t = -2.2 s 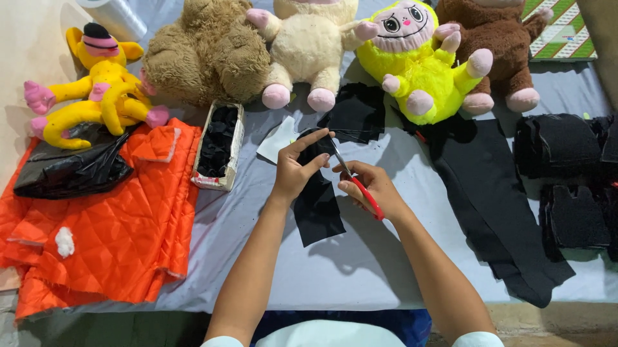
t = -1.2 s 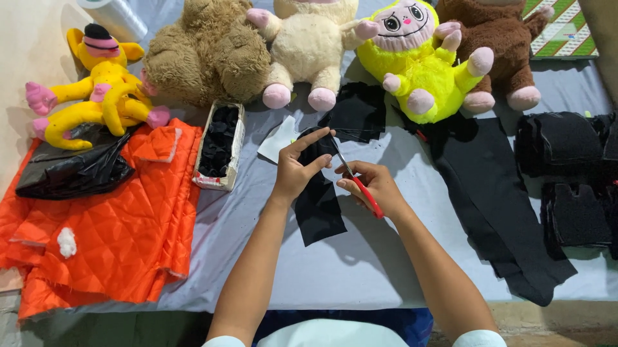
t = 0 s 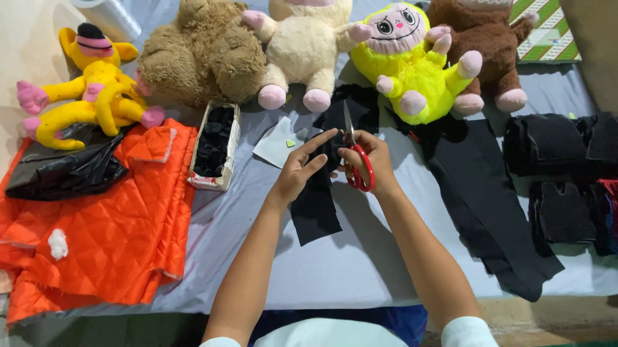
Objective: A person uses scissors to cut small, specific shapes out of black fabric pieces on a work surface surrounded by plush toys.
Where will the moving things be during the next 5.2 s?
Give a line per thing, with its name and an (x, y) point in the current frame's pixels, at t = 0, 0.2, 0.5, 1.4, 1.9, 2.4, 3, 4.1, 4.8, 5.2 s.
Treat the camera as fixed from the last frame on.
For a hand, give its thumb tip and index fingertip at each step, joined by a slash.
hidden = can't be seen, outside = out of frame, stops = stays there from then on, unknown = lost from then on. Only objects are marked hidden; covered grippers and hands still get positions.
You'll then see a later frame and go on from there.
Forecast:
red-handled scissors: (354, 150) (372, 142) (391, 143) (379, 146) (378, 160) (372, 181) (371, 181) (365, 179) stops
black fabric piece: (315, 191) (316, 186) (324, 184) (319, 170) (312, 176) (310, 173) (314, 177) (314, 168) stops
left hand: (326, 153)/(332, 128) (332, 160)/(331, 126) (331, 158)/(336, 134) (315, 148)/(321, 133) (325, 151)/(322, 131) (324, 156)/(319, 127) (333, 168)/(331, 132) (334, 174)/(334, 134) stops
right hand: (340, 151)/(339, 141) (361, 142)/(361, 134) (380, 141)/(378, 132) (368, 150)/(367, 141) (363, 169)/(360, 157) (356, 194)/(347, 169) (357, 197)/(347, 177) (347, 192)/(345, 177) stops

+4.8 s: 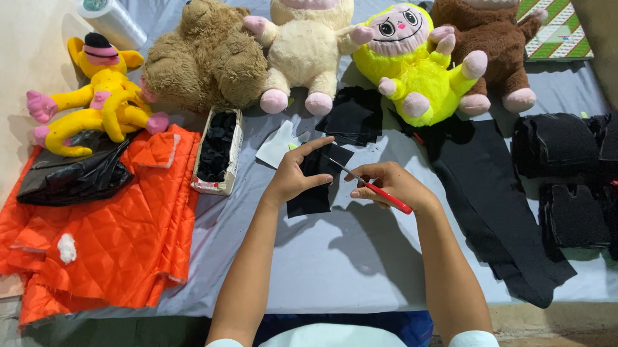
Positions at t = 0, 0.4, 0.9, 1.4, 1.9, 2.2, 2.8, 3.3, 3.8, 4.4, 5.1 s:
red-handled scissors: (368, 185) (367, 185) (369, 185) (371, 158) (376, 150) (382, 168) (363, 183) stops
black fabric piece: (316, 173) (315, 173) (315, 172) (328, 177) (327, 178) (316, 173) stops
left hand: (333, 180)/(331, 139) (333, 180)/(330, 138) (332, 178)/(328, 137) (345, 177)/(345, 146) (331, 158)/(334, 150) (319, 149)/(314, 128) (330, 171)/(323, 130) (336, 178)/(333, 137) stops
right hand: (350, 196)/(347, 182) (351, 198)/(348, 183) (355, 198)/(353, 184) (356, 155)/(359, 154) (358, 152)/(363, 148) (363, 166)/(366, 172) (347, 192)/(353, 193) (344, 191)/(351, 192) (342, 192)/(348, 191) (343, 195)/(349, 192) (344, 197)/(350, 194)

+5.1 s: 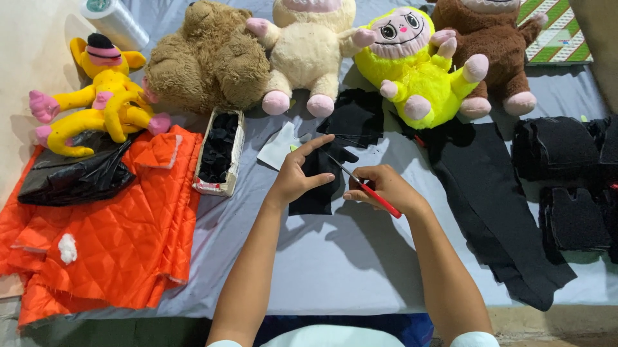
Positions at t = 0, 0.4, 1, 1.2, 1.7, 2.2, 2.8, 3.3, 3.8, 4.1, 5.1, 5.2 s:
red-handled scissors: (362, 185) (363, 186) (374, 160) (375, 157) (370, 177) (355, 190) (356, 188) (355, 188) (354, 188) (354, 188) (386, 160) (389, 160)
black fabric piece: (321, 172) (321, 172) (333, 183) (329, 181) (317, 178) (318, 183) (322, 177) (323, 177) (322, 177) (322, 177) (337, 174) (338, 174)
left hand: (335, 178)/(332, 136) (335, 177)/(331, 135) (346, 169)/(348, 146) (334, 161)/(341, 151) (322, 159)/(324, 136) (331, 173)/(333, 143) (336, 182)/(338, 150) (336, 182)/(339, 149) (336, 183)/(339, 150) (335, 182)/(339, 149) (335, 175)/(337, 138) (336, 180)/(340, 139)
right hand: (346, 198)/(352, 195) (347, 198)/(353, 196) (361, 159)/(359, 152) (358, 161)/(360, 153) (354, 186)/(354, 170) (342, 202)/(344, 193) (341, 198)/(344, 195) (342, 197)/(345, 194) (340, 198)/(343, 195) (340, 197)/(344, 194) (370, 158)/(369, 163) (371, 163)/(371, 162)

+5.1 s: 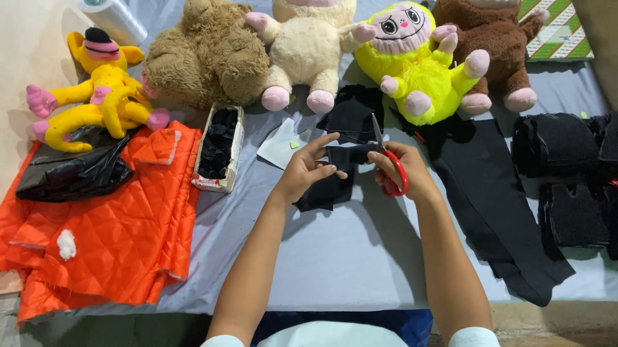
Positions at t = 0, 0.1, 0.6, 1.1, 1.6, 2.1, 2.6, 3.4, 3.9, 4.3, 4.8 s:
red-handled scissors: (386, 155) (388, 156) (375, 192) (363, 194) (358, 196) (357, 194) (357, 195) (385, 181) (364, 158) stops
black fabric piece: (337, 170) (338, 170) (326, 169) (328, 174) (330, 175) (331, 174) (330, 172) (324, 148) (338, 159) (326, 160) (326, 158)
left hand: (335, 171)/(336, 133) (335, 175)/(340, 134) (326, 182)/(334, 133) (325, 189)/(337, 139) (327, 197)/(339, 142) (328, 198)/(337, 141) (326, 197)/(334, 143) (320, 189)/(324, 132) (336, 179)/(340, 145) (313, 143)/(320, 133) (312, 151)/(317, 126)
right hand: (369, 154)/(369, 158) (370, 158)/(370, 158) (357, 209)/(363, 196) (347, 209)/(351, 199) (346, 209)/(346, 195) (351, 209)/(346, 192) (354, 207)/(346, 190) (364, 189)/(365, 166) (350, 159)/(352, 144) (351, 158)/(355, 145) (353, 153)/(354, 147)

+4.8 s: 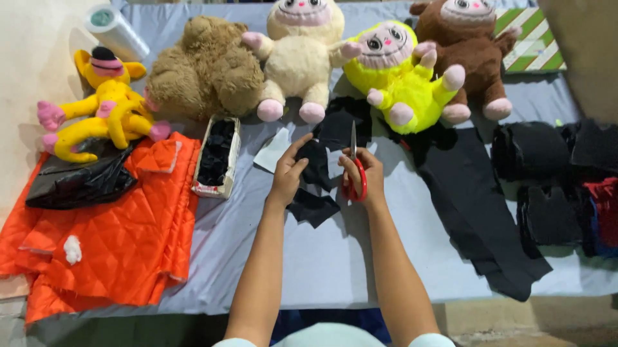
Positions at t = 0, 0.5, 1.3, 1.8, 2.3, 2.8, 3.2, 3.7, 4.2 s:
black fabric piece: (317, 164) (318, 170) (323, 163) (320, 172) (326, 166) (329, 139) (327, 136) stops
left hand: (304, 157)/(308, 134) (319, 159)/(321, 138) (323, 151)/(325, 139) (322, 155)/(316, 131) (328, 157)/(324, 167) (327, 147)/(326, 141) (326, 147)/(305, 128) (325, 145)/(301, 121) (318, 146)/(294, 119)
right hand: (342, 159)/(343, 153) (334, 165)/(337, 153) (329, 172)/(329, 164) (335, 169)/(333, 165) (337, 158)/(337, 153) (343, 153)/(344, 146) (333, 157)/(334, 149) stops

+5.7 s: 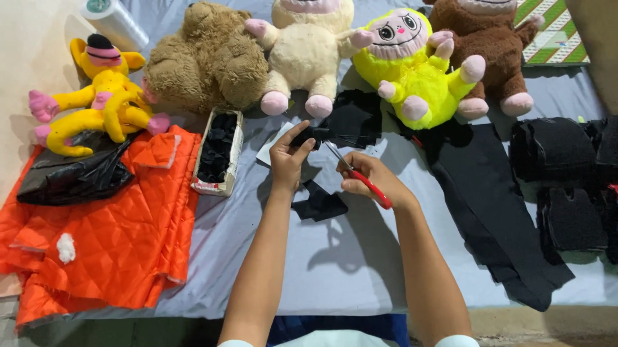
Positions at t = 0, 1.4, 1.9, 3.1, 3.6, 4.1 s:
red-handled scissors: (353, 173) (350, 177) (350, 177) (363, 162) (375, 153) (373, 156)
black fabric piece: (308, 138) (317, 139) (317, 140) (316, 139) (340, 151) (342, 154)
left hand: (313, 140)/(304, 122) (327, 153)/(316, 122) (327, 153)/(315, 121) (327, 149)/(313, 117) (339, 167)/(336, 130) (334, 153)/(335, 131)
right hand: (339, 185)/(339, 174) (332, 182)/(331, 170) (332, 183)/(331, 172) (349, 158)/(341, 158) (360, 148)/(359, 145) (357, 154)/(357, 149)

